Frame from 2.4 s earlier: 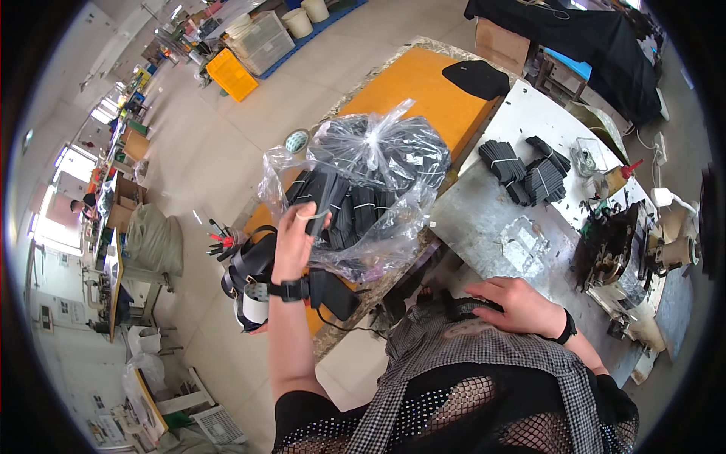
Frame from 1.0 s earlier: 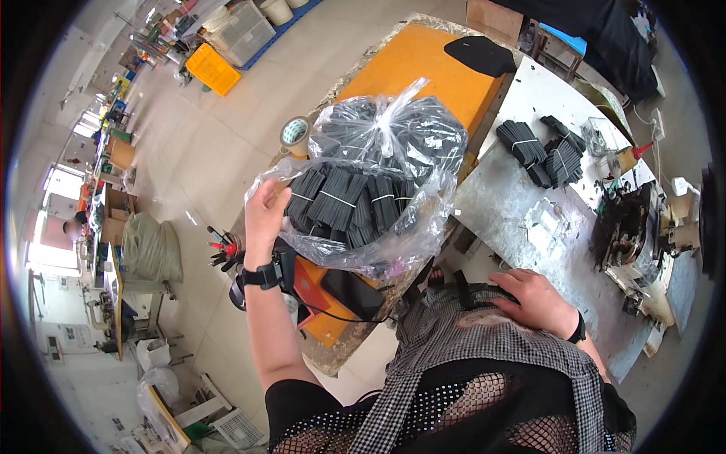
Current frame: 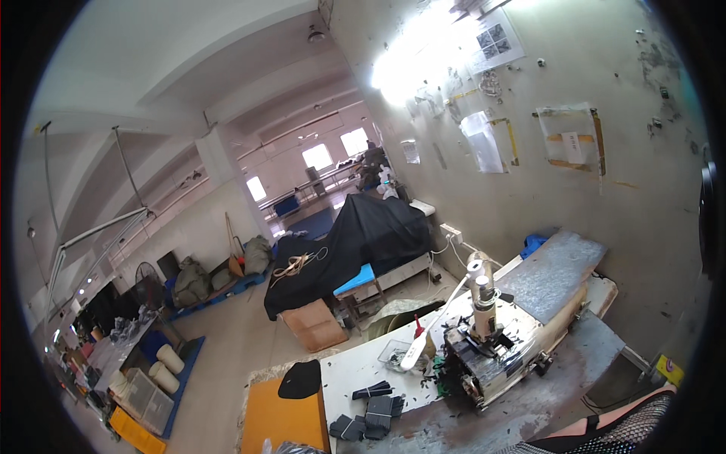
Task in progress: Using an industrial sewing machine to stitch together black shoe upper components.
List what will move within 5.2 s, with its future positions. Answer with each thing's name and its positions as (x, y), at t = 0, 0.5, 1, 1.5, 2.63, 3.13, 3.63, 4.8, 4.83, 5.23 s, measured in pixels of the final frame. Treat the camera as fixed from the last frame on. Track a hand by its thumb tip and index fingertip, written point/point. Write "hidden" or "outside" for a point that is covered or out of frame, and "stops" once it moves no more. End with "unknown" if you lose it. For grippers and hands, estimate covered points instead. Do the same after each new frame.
left hand: (392, 443)/(393, 436) (418, 449)/(421, 447) outside unknown

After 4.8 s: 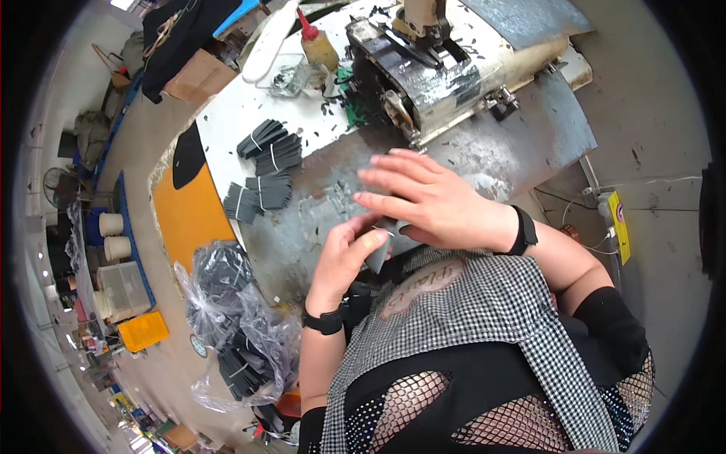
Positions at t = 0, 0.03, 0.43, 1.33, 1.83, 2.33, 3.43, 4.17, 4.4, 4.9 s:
bundle of black strips: (383, 241) (387, 246) (378, 214) (361, 213) (366, 213) (361, 214) (369, 202) (392, 208) stops
white rubber band: (385, 232) (389, 237) (374, 207) (357, 213) (361, 186) (365, 159) stops
left hand: (364, 220)/(379, 208) (370, 226)/(384, 216) (382, 228)/(384, 214) (380, 227)/(359, 211) (381, 228)/(343, 210) (379, 228)/(337, 214) (371, 217)/(338, 206) (383, 210)/(384, 199) stops
right hand: (415, 221)/(386, 192) (415, 229)/(389, 207) (385, 226)/(379, 217) (369, 213)/(370, 207) (358, 188)/(350, 178) (377, 187)/(377, 173) (386, 220)/(394, 199) (404, 217)/(396, 204) stops

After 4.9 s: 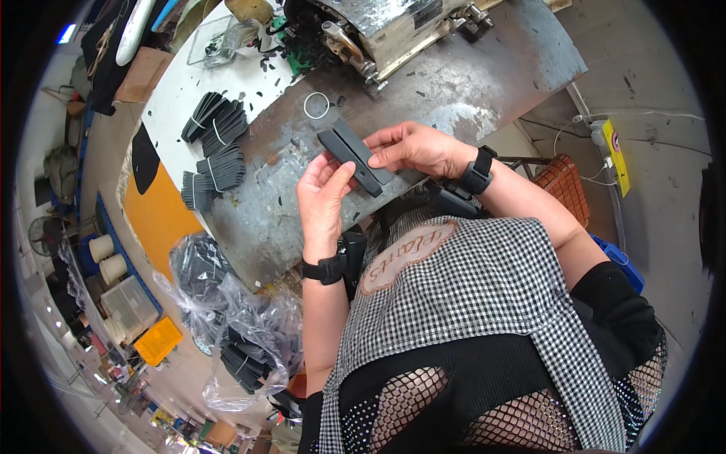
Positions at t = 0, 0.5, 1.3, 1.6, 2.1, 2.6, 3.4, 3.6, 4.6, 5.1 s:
bundle of black strips: (355, 158) (398, 136) (496, 109) (500, 104) (442, 137) (404, 107) (433, 135) (429, 128) (433, 95) (445, 100)
stack of black strips: hidden (362, 148) (444, 112) (446, 106) (445, 101) (446, 85) (443, 76) stops
left hand: (348, 162)/(341, 147) (364, 164)/(358, 139) (430, 111)/(444, 95) (430, 101)/(443, 88) (427, 90)/(443, 86) (424, 76)/(437, 73) (415, 155)/(414, 121) (423, 151)/(413, 129) (426, 127)/(437, 103) (427, 130)/(439, 98)
right hand: (371, 160)/(358, 151) (407, 150)/(398, 138) (498, 125)/(486, 112) (501, 120)/(489, 106) (459, 156)/(450, 134) (435, 125)/(424, 99) (444, 145)/(430, 122) (439, 129)/(425, 101) (446, 121)/(442, 110) (454, 122)/(462, 98)

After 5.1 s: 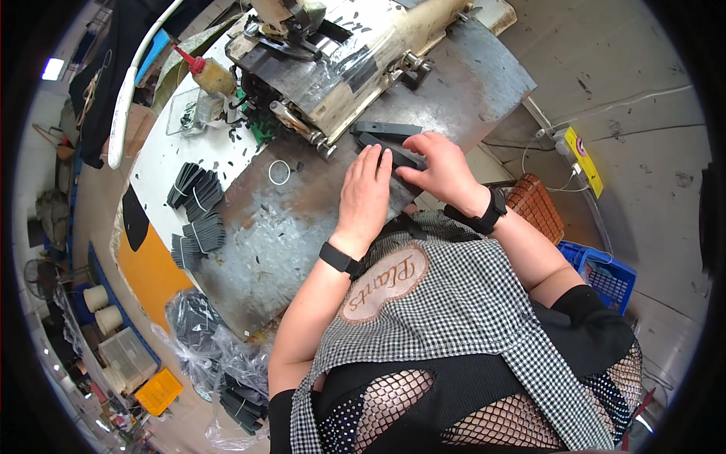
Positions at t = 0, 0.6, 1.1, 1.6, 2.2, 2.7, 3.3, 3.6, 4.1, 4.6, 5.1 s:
bundle of black strips: (391, 153) (356, 171) stops
stack of black strips: hidden hidden hidden hidden (306, 256) (330, 288) (301, 284) (282, 277) (295, 317) (305, 310) (330, 307)
left hand: (381, 182)/(387, 151) (349, 207)/(340, 185) (350, 218)/(340, 198) (349, 222)/(338, 204) (306, 263)/(270, 236) (320, 294)/(298, 291) (297, 301)/(290, 283) (295, 298)/(274, 289) (297, 321)/(268, 310) (308, 314)/(274, 303) (317, 323)/(280, 314)
right hand: (404, 171)/(410, 147) (381, 189)/(381, 176) (395, 145)/(397, 116) (402, 134)/(405, 124) (341, 267)/(333, 261) (349, 299)/(336, 292) (315, 300)/(303, 291) (304, 297)/(296, 286) (322, 320)/(306, 312) (338, 312)/(326, 298) (351, 301)/(338, 299)

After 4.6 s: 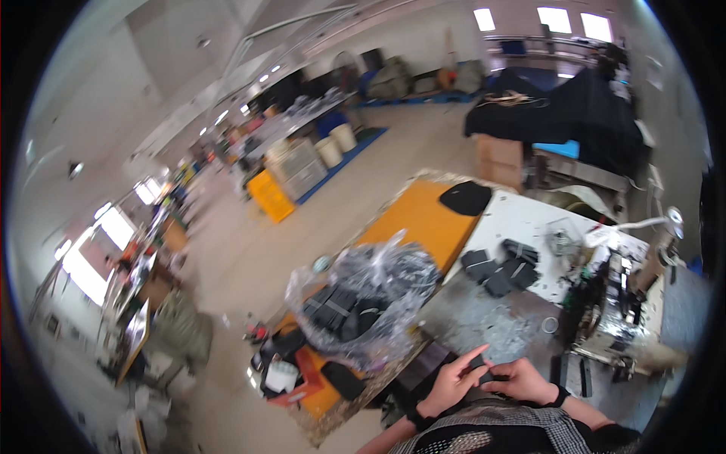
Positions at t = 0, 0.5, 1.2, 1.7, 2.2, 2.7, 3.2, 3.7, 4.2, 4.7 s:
stack of black strips: (483, 368) (488, 384) (489, 388) (468, 376) (466, 377) (473, 371) (492, 388) (483, 374) (477, 362) (473, 363)
left hand: (484, 371)/(486, 345) (481, 378)/(491, 352) (479, 382)/(481, 353) (471, 377)/(470, 355) (468, 375)/(467, 350) (474, 373)/(476, 358) (484, 385)/(488, 361) (483, 376)/(484, 350) (474, 361)/(480, 337) (481, 365)/(482, 341)
right hand: (485, 390)/(489, 380) (486, 397)/(484, 388) (482, 401)/(483, 391) (474, 396)/(475, 386) (473, 395)/(474, 385) (475, 394)/(474, 384) (481, 402)/(481, 393) (483, 397)/(481, 388) (479, 386)/(474, 382) (478, 390)/(475, 383)

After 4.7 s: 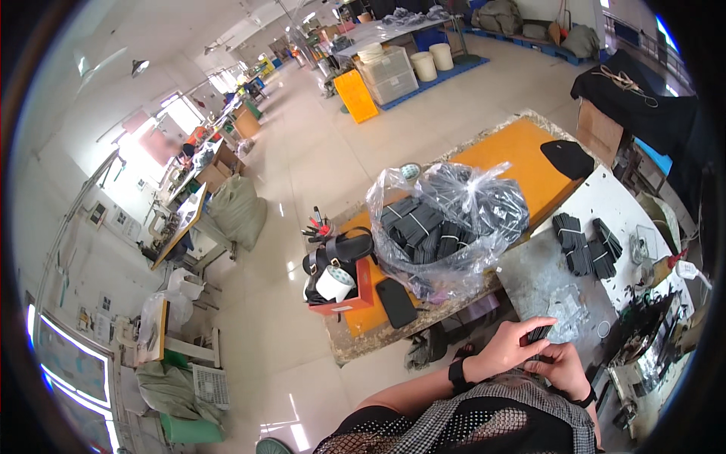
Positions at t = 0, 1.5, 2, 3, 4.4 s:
stack of black strips: (537, 338) (536, 345) (546, 367) (581, 354) (607, 413)
left hand: (544, 343)/(556, 318) (540, 351)/(544, 338) (550, 373)/(550, 357) (578, 356)/(591, 342) (617, 404)/(634, 403)
right hand: (527, 368)/(527, 359) (528, 375)/(530, 368) (534, 389)/(538, 382) (551, 368)/(553, 366) (605, 409)/(591, 414)

